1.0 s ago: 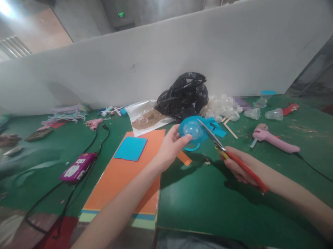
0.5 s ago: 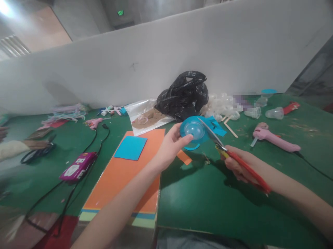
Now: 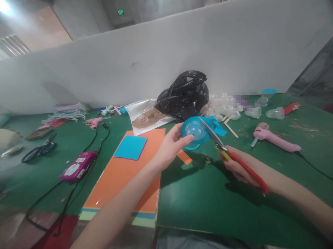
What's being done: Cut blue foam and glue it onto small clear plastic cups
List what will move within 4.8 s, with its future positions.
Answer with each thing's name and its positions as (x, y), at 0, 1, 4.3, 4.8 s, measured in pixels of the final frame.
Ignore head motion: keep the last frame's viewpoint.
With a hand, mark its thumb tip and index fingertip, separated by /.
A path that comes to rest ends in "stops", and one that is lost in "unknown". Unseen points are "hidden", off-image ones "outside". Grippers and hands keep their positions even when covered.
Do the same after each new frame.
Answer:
left hand: (195, 135)/(192, 126) (193, 135)/(185, 124) (193, 134)/(183, 122) (193, 133)/(183, 122)

